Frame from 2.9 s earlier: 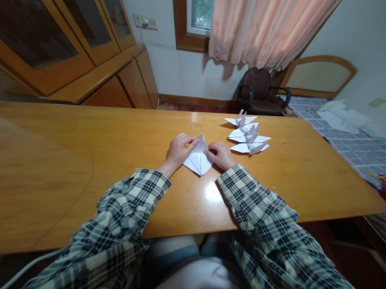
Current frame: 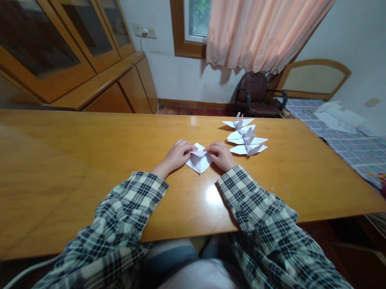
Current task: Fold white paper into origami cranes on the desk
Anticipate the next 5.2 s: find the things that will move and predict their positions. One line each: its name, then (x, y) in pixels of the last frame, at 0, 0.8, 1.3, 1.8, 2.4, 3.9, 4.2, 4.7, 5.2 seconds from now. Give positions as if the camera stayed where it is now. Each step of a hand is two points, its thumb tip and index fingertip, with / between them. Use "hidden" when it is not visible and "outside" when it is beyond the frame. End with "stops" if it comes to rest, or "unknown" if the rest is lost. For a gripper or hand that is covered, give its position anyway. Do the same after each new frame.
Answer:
left hand: (190, 153)/(198, 151) (188, 154)/(195, 155) (190, 149)/(192, 147) (189, 149)/(191, 144) (191, 150)/(196, 146) (197, 156)/(197, 152) (197, 157)/(196, 152) (196, 156)/(196, 151) (196, 153)/(196, 151)
right hand: (210, 152)/(203, 152) (211, 155)/(202, 155) (209, 149)/(206, 147) (207, 150)/(205, 150) (206, 150)/(201, 149) (205, 149)/(205, 154) (207, 149)/(208, 155) (207, 148)/(211, 152) (202, 150)/(205, 150)

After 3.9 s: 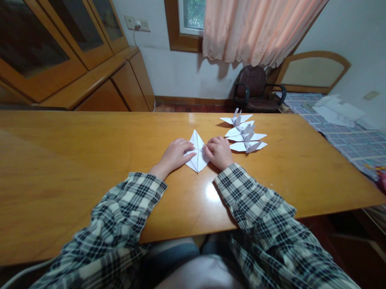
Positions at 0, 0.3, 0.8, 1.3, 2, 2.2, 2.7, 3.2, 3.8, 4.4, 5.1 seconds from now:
partly folded white origami paper: (197, 153) (197, 152) (198, 153) (196, 152) (190, 154) (188, 142) (194, 145) (197, 147) (199, 148) (199, 148) (197, 146)
left hand: (195, 154)/(195, 150) (195, 155)/(194, 150) (195, 154)/(194, 149) (194, 151)/(194, 149) (189, 144)/(187, 150) (185, 137)/(184, 143) (191, 140)/(193, 141) (191, 142)/(194, 144) (194, 148)/(196, 144) (194, 148)/(197, 143) (193, 150)/(193, 141)
right hand: (203, 147)/(203, 152) (205, 147)/(206, 153) (205, 146)/(210, 149) (200, 148)/(203, 148) (195, 154)/(191, 147) (210, 139)/(207, 130) (202, 144)/(200, 143) (204, 143)/(204, 146) (207, 141)/(205, 145) (209, 139)/(206, 144) (210, 141)/(208, 138)

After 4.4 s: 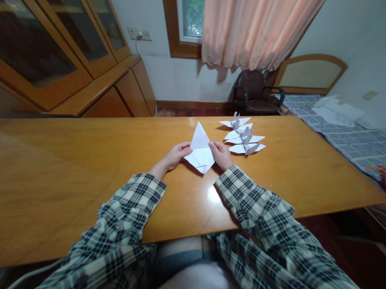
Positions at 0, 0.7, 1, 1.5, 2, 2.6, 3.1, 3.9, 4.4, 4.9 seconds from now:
partly folded white origami paper: (200, 151) (198, 149) (196, 151) (200, 157) (200, 157) (198, 158) (198, 157) (198, 157) (197, 157) (195, 158)
left hand: (194, 151)/(198, 146) (193, 153)/(194, 144) (190, 154)/(190, 143) (197, 164)/(200, 156) (199, 168)/(200, 155) (198, 170)/(200, 153) (200, 170)/(202, 156) (199, 173)/(201, 156) (200, 174)/(198, 154) (181, 161)/(191, 157)
right hand: (209, 142)/(206, 147) (210, 144)/(209, 141) (212, 154)/(207, 151) (211, 161)/(205, 160) (208, 157)/(209, 158) (205, 155)/(201, 152) (201, 165)/(199, 158) (205, 155)/(206, 152) (201, 163)/(201, 158) (203, 160)/(201, 158)

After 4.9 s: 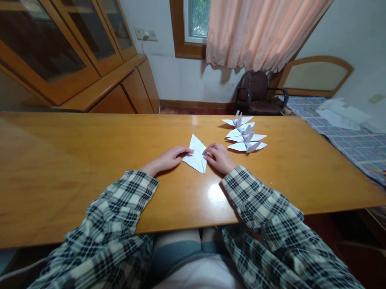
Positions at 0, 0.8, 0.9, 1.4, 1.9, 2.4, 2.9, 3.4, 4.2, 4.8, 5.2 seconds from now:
left hand: (183, 157)/(193, 153) (189, 160)/(193, 158) (189, 159)/(193, 159) (194, 153)/(193, 154) (196, 154)/(192, 154) (198, 157)/(196, 158) (202, 167)/(198, 157) (202, 167)/(198, 153) (195, 171)/(198, 155) (196, 168)/(198, 159) (197, 167)/(198, 162)
right hand: (204, 157)/(203, 155) (205, 156)/(203, 155) (205, 156)/(203, 155) (205, 155)/(203, 154) (204, 155)/(202, 155) (204, 156)/(202, 155) (205, 157)/(202, 155) (205, 157)/(202, 154) (207, 164)/(202, 158) stops

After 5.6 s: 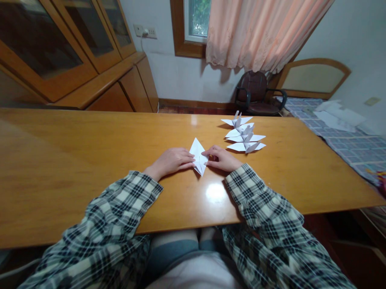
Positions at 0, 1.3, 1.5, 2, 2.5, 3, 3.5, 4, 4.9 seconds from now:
left hand: (195, 166)/(195, 164) (197, 179)/(190, 168) (195, 180)/(190, 168) (194, 179)/(190, 168) (193, 172)/(188, 169) (187, 166)/(188, 166) (186, 157)/(190, 156) (186, 155)/(190, 153) (197, 154)/(187, 160)
right hand: (205, 164)/(201, 155) (210, 168)/(206, 164) (212, 170)/(206, 164) (212, 160)/(207, 165) (215, 162)/(208, 162) (213, 162)/(208, 161) (210, 162)/(205, 155) (207, 162)/(202, 151) (206, 152)/(211, 159)

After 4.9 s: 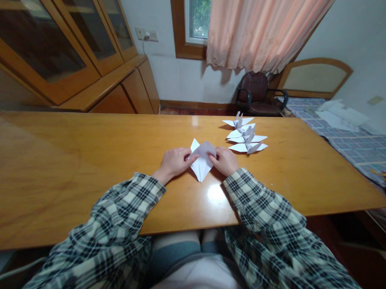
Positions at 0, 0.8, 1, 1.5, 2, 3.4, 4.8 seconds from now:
left hand: (199, 155)/(189, 161) (200, 158)/(191, 153) (203, 160)/(195, 142) (197, 155)/(196, 151) (195, 155)/(193, 156) (196, 157)/(198, 154) (193, 161)/(199, 162)
right hand: (208, 153)/(213, 160) (205, 157)/(210, 163) (204, 158)/(209, 164) (205, 158)/(211, 164) (207, 155)/(209, 162) (205, 155)/(204, 153) (209, 165)/(201, 163)

